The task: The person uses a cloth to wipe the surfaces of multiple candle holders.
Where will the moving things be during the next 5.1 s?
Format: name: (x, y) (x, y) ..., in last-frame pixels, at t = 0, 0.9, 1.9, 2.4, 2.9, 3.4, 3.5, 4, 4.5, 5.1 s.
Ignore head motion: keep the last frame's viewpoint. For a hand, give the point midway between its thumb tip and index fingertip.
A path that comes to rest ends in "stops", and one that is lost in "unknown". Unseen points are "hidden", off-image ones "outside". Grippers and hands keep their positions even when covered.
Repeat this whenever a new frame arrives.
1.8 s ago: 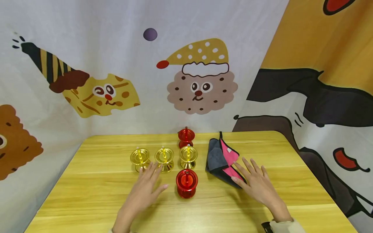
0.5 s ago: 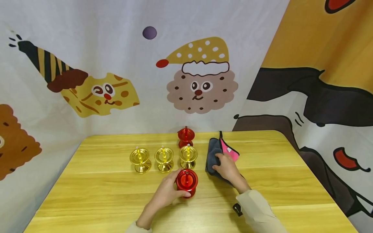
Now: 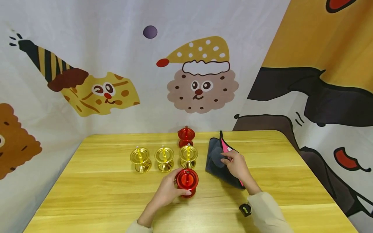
red candle holder: (187, 182) (194, 178) stops
gray and pink cloth: (221, 161) (214, 169) (214, 167) (214, 168) (214, 169) (214, 171) stops
left hand: (188, 180) (198, 176) (198, 177) (199, 179) (201, 179) (199, 180) (199, 179) (198, 174) (201, 176) (196, 176)
right hand: (223, 157) (210, 170) (204, 175) (200, 178) (199, 179) (206, 174) (209, 171) (204, 175) (201, 180) (213, 168)

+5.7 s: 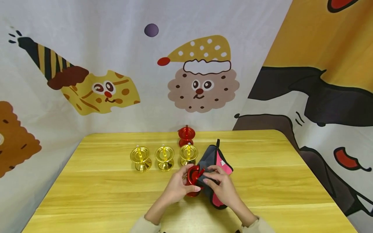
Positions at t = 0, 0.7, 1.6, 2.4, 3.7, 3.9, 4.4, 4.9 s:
red candle holder: (194, 179) (196, 181) (200, 178) (195, 172) (195, 174) (196, 176) (199, 180) (193, 168)
left hand: (199, 176) (200, 179) (199, 175) (198, 172) (199, 171) (200, 172) (201, 174) (189, 159)
right hand: (204, 179) (205, 180) (208, 171) (205, 174) (205, 173) (206, 174) (208, 175) (214, 169)

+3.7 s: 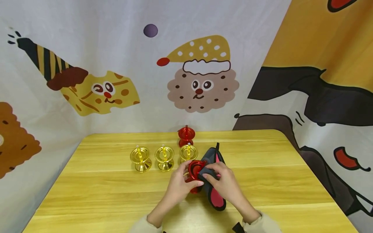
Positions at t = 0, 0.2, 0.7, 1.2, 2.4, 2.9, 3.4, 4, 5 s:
red candle holder: (195, 175) (196, 176) (199, 180) (193, 168) (200, 167) (199, 168) (197, 170) (200, 167) (197, 171)
gray and pink cloth: (214, 175) (214, 175) (213, 174) (212, 174) (213, 177) (212, 177) (211, 178) stops
left hand: (199, 171) (200, 173) (200, 174) (189, 159) (199, 172) stops
right hand: (205, 173) (205, 174) (208, 176) (214, 169) (209, 167) (206, 169) (205, 170) (208, 167) (205, 170)

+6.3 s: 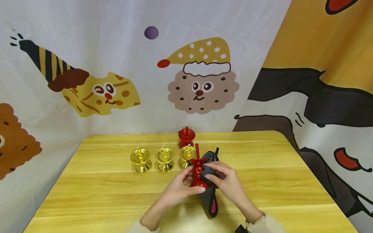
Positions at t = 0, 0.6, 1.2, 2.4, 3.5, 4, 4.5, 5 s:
red candle holder: (198, 173) (200, 176) (194, 178) (192, 190) stops
gray and pink cloth: (209, 181) (212, 183) (216, 180) (227, 172) (225, 174) (225, 173) (227, 169) (225, 159)
gold candle holder: (187, 156) (187, 156) (187, 156) (187, 156) (189, 156) (189, 150) (186, 146) (201, 159)
left hand: (202, 176) (196, 173) (191, 174) (183, 164) (189, 152) (189, 146) (186, 143) (202, 155)
right hand: (205, 171) (210, 175) (222, 166) (238, 158) (232, 164) (233, 164) (235, 155) (231, 140)

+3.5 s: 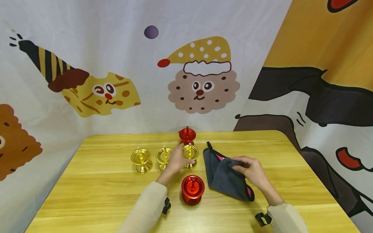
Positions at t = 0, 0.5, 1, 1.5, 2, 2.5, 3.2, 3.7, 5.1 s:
gray and pink cloth: (226, 174) (226, 173) (228, 169) (226, 159) (217, 173) (216, 174) (217, 172) (219, 171) (219, 170)
gold candle holder: (189, 156) (190, 151) (187, 147) (202, 159) (201, 163) (201, 163) (202, 163) stops
left hand: (190, 152) (190, 146) (186, 143) (203, 155) (204, 159) (205, 160) (208, 161) (206, 160) (205, 157)
right hand: (233, 164) (234, 164) (236, 155) (232, 140) (213, 157) (209, 160) (210, 160) (219, 152) (219, 150)

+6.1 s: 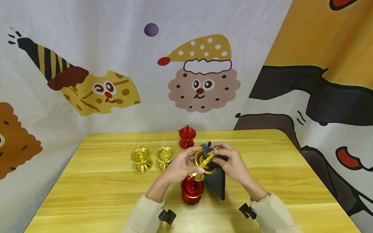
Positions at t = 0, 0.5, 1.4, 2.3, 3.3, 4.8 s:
gold candle holder: (203, 163) (199, 154) (201, 153) (200, 156) (200, 154) (203, 154)
left hand: (205, 159) (201, 151) (200, 150) (202, 152) (201, 150) (201, 159)

